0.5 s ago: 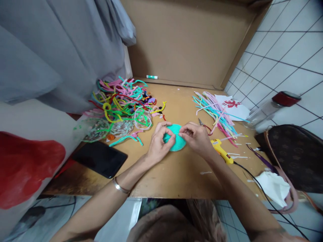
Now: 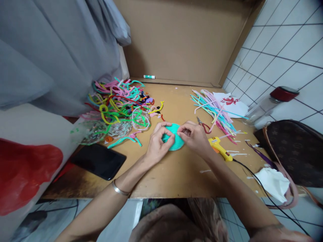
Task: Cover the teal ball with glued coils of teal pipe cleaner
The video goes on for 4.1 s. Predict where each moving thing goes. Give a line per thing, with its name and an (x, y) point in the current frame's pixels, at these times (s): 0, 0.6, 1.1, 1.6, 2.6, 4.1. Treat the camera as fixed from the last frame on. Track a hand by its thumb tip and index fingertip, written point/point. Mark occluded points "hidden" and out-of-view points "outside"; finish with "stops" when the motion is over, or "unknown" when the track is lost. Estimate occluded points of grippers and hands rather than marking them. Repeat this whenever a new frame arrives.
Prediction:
teal pipe cleaner ball: (174, 136) (174, 137) (174, 136) (174, 135) (170, 135) (166, 133)
red-handled scissors: (203, 126) (203, 126) (203, 126) (203, 126) (203, 126) (184, 133)
left hand: (173, 136)/(171, 138) (173, 135)/(171, 137) (173, 135)/(171, 136) (168, 128)/(163, 128) (174, 138)/(166, 122) (167, 132)/(162, 120)
right hand: (178, 134)/(178, 135) (177, 132)/(177, 134) (177, 132)/(179, 125) (177, 131)/(186, 132) (173, 137)/(182, 137) (183, 137)/(181, 130)

